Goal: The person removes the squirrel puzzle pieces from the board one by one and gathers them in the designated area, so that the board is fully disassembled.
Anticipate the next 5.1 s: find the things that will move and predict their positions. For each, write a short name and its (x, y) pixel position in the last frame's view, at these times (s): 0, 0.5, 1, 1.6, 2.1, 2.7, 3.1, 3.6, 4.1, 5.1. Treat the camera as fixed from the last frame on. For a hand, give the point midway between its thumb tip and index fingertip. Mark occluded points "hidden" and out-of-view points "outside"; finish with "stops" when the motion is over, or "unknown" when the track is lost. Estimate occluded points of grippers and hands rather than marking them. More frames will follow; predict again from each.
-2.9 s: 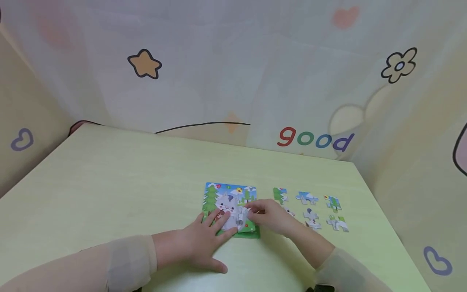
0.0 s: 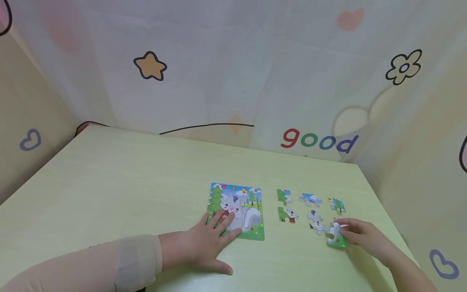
puzzle corner piece with squirrel tail and grass: (336, 236) (350, 242) (356, 249) (354, 252) (355, 257) stops
right hand: (332, 222) (344, 226) (347, 235) (347, 236) (344, 232) (290, 219) (260, 215) (244, 217) (243, 217) (242, 214)

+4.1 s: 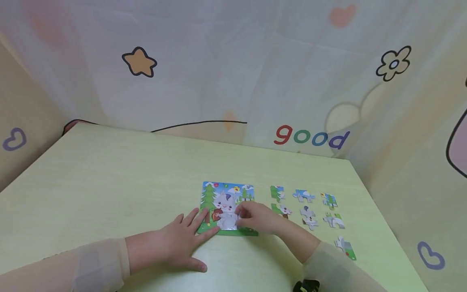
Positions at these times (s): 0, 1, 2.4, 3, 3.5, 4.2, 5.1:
puzzle piece with gray squirrel body: (227, 222) (227, 220) (269, 224) (289, 226) (303, 230) (315, 242) (318, 250)
right hand: (237, 214) (236, 211) (274, 212) (293, 215) (305, 219) (315, 231) (319, 237)

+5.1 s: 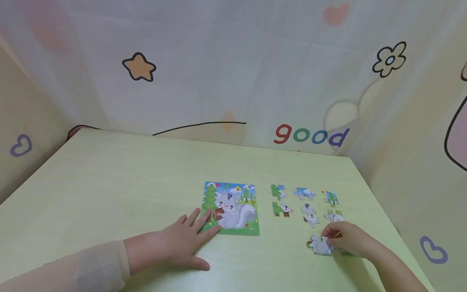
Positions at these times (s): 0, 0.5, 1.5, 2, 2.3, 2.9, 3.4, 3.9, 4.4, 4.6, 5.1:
puzzle corner piece with tree trunk and acorn: (212, 220) (212, 220) (212, 220) (212, 220) (212, 220) (212, 220) (212, 220) (214, 217) (228, 214) (236, 215) (252, 218)
right hand: (320, 234) (315, 229) (260, 209) (244, 210) (237, 211) (227, 212) (225, 214) (224, 207) (237, 205) (244, 206) (259, 208)

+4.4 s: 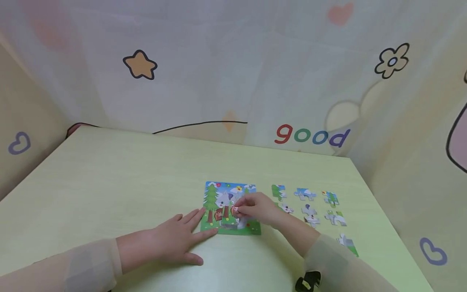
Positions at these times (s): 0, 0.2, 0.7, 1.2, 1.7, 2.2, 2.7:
puzzle corner piece with tree trunk and acorn: (229, 214) (237, 215) (253, 218) (270, 222) (280, 226) (286, 233) hidden
right hand: (238, 205) (245, 206) (260, 208) (275, 213) (284, 215) (289, 222) unknown

